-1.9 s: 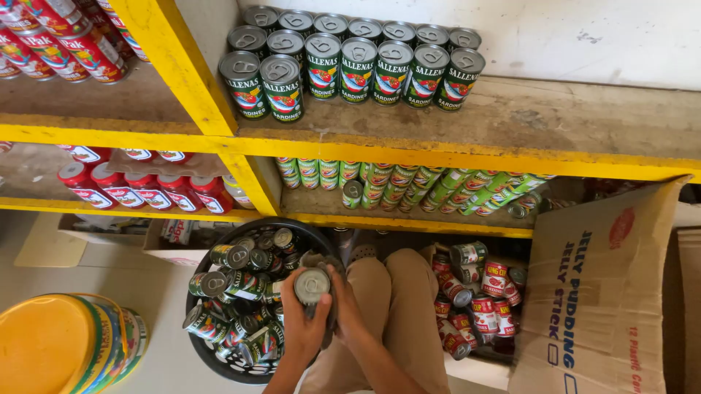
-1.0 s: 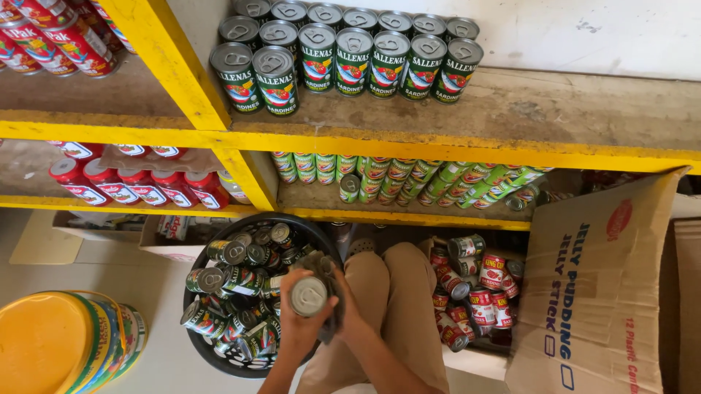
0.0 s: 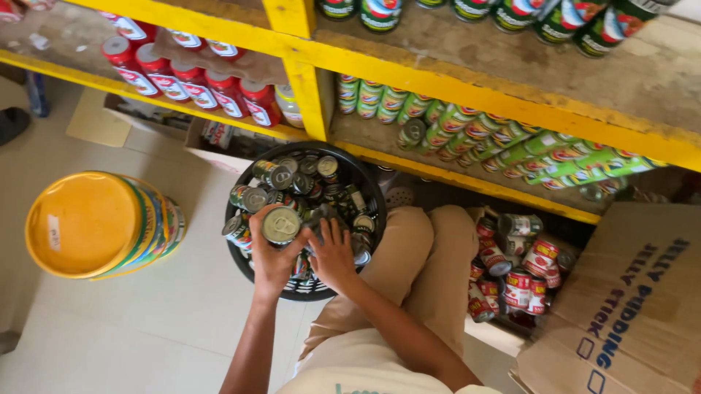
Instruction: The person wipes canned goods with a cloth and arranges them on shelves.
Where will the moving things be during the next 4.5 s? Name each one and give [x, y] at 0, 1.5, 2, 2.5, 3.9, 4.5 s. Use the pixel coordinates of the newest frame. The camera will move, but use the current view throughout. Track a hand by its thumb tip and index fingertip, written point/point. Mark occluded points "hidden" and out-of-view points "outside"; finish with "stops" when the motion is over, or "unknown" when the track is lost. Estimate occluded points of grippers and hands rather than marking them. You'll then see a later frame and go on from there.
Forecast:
green Sallenas sardine can: [282, 227] [442, 4] [435, 6] [433, 3] outside outside
gray wiping cloth: [322, 222] [327, 256] stops
left hand: [308, 232]/[279, 207] [452, 33]/outside [443, 35]/outside [441, 31]/outside [438, 27]/outside [336, 226]/[329, 208]
right hand: [310, 258]/[307, 229] [407, 51]/[438, 20] [402, 54]/[436, 21] [400, 52]/[435, 27] [440, 61]/[457, 66] [433, 54]/[447, 60]

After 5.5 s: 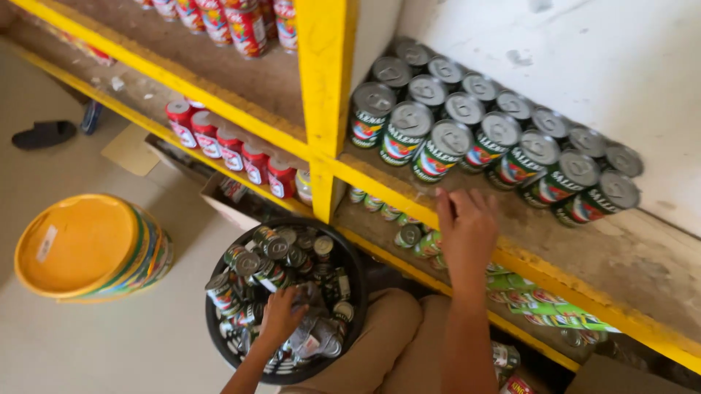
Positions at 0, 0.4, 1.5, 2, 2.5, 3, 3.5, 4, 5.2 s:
gray wiping cloth: [314, 326] [314, 326] [314, 326] [314, 326] [297, 307] [320, 292] [381, 277] [357, 269] [376, 258]
green Sallenas sardine can: [271, 244] [271, 244] [271, 244] [271, 244] [271, 244] [289, 236] [303, 244] [347, 257] [362, 259]
left hand: [305, 308]/[297, 291] [308, 330]/[294, 309] unknown
right hand: [440, 192]/[450, 206] [443, 218]/[450, 228] [493, 232]/[508, 232] [485, 226]/[496, 230] [285, 328]/[293, 289] [330, 293]/[329, 278] [422, 276]/[386, 251] [370, 267]/[375, 244] [393, 246]/[392, 233]

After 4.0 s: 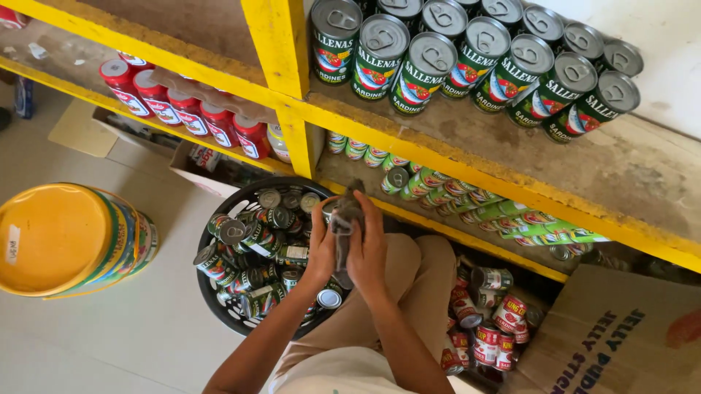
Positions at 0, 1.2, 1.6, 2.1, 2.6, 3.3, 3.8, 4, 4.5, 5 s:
gray wiping cloth: [345, 224] [363, 209] [360, 198] [373, 195] [378, 215] [370, 215] [383, 201] [386, 204] [378, 208] [376, 215]
green Sallenas sardine can: [332, 213] [347, 213] [337, 205] [360, 238] [350, 223] [347, 216] [374, 222] [363, 220] [356, 229] [358, 229]
left hand: [338, 217]/[338, 201] [347, 206]/[345, 192] [333, 201]/[339, 192] [350, 217]/[348, 202] [357, 225]/[339, 206] [348, 213]/[342, 201] [373, 233]/[356, 199] [377, 232]/[351, 198] [354, 216]/[351, 205] [348, 217]/[348, 209]
right hand: [357, 220]/[359, 196] [378, 195]/[376, 181] [347, 213]/[363, 189] [394, 204]/[370, 199] [383, 222]/[387, 206] [371, 218]/[382, 197] [404, 208]/[381, 196] [398, 215]/[398, 196] [387, 211]/[395, 191] [382, 219]/[387, 200]

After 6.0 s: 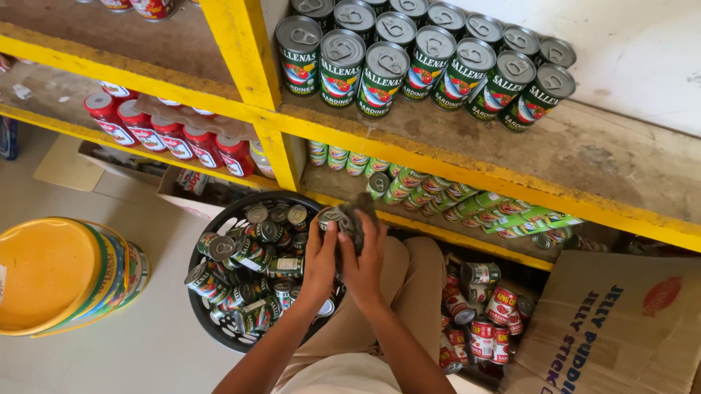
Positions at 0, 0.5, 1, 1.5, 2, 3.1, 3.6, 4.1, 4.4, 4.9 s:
gray wiping cloth: [356, 219] [359, 210] [374, 231] [358, 226] [356, 237] [352, 216] [357, 219] [362, 219] [359, 283] [365, 226]
green Sallenas sardine can: [333, 224] [348, 236] [342, 233] [337, 231] [338, 238] [337, 237] [331, 226] [339, 225] [360, 246] [336, 231]
left hand: [333, 226]/[332, 212] [337, 231]/[342, 210] [357, 241]/[336, 205] [335, 229]/[336, 210] [334, 233]/[332, 213] [348, 241]/[338, 224] [342, 230]/[329, 213] [347, 233]/[338, 215] [370, 257]/[353, 218] [355, 238]/[336, 215]
right hand: [348, 232]/[364, 211] [375, 208]/[366, 198] [395, 223]/[374, 210] [361, 228]/[370, 211] [361, 231]/[363, 219] [364, 218]/[361, 209] [357, 230]/[365, 217] [364, 226]/[370, 212] [376, 232]/[358, 227] [367, 241]/[371, 229]

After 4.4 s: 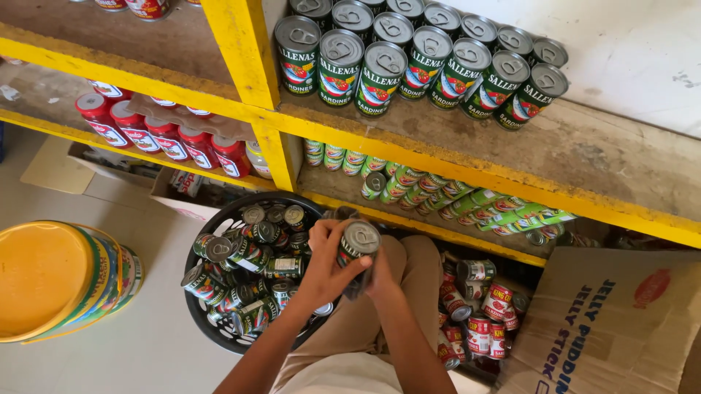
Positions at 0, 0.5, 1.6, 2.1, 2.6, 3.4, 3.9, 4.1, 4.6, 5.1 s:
gray wiping cloth: [357, 282] [362, 225] [348, 275] [352, 278] [374, 248] [375, 217] [373, 220] [374, 218] [366, 234] [374, 219]
green Sallenas sardine can: [357, 245] [333, 231] [321, 214] [324, 213] [326, 219] [335, 229] stops
left hand: [368, 256]/[349, 218] [352, 238]/[332, 215] [322, 219]/[305, 194] [321, 216]/[305, 191] [343, 228]/[320, 194] [343, 248]/[348, 209] [346, 252]/[356, 217] [344, 254]/[356, 218] stops
right hand: [373, 231]/[355, 227] [364, 241]/[368, 228] [351, 243]/[350, 233] [354, 241]/[353, 234] [378, 229]/[377, 219] [362, 237]/[367, 225] [359, 243]/[364, 230] [359, 239]/[364, 227] [354, 252]/[359, 239] [360, 239]/[364, 226]

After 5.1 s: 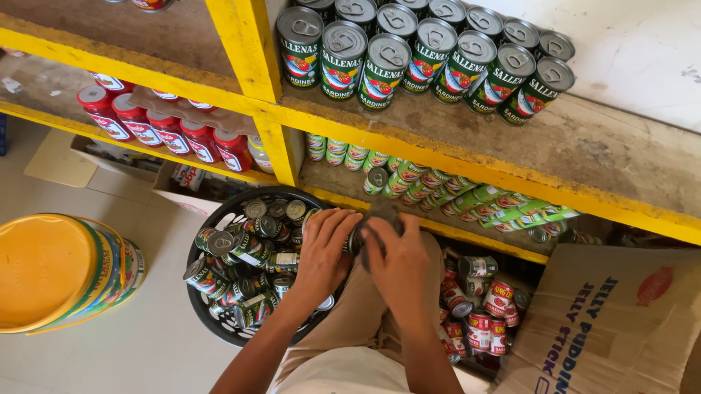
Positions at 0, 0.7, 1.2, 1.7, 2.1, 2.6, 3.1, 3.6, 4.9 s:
gray wiping cloth: [379, 218] [378, 219] [378, 217] [367, 225] [370, 224] [368, 219] [364, 235] [368, 248] [364, 231]
left hand: [342, 251]/[356, 215] [343, 249]/[355, 214] [340, 249]/[354, 212] [341, 246]/[350, 211] [337, 248]/[349, 210] [342, 246]/[350, 209] [338, 247]/[348, 210] [344, 241]/[338, 201] [348, 240]/[341, 214]
right hand: [364, 237]/[369, 224] [363, 239]/[370, 225] [361, 229]/[369, 216] [353, 242]/[357, 229] [358, 232]/[364, 220] [353, 238]/[359, 225] [353, 247]/[359, 236] [365, 237]/[370, 227] [378, 230]/[372, 215]

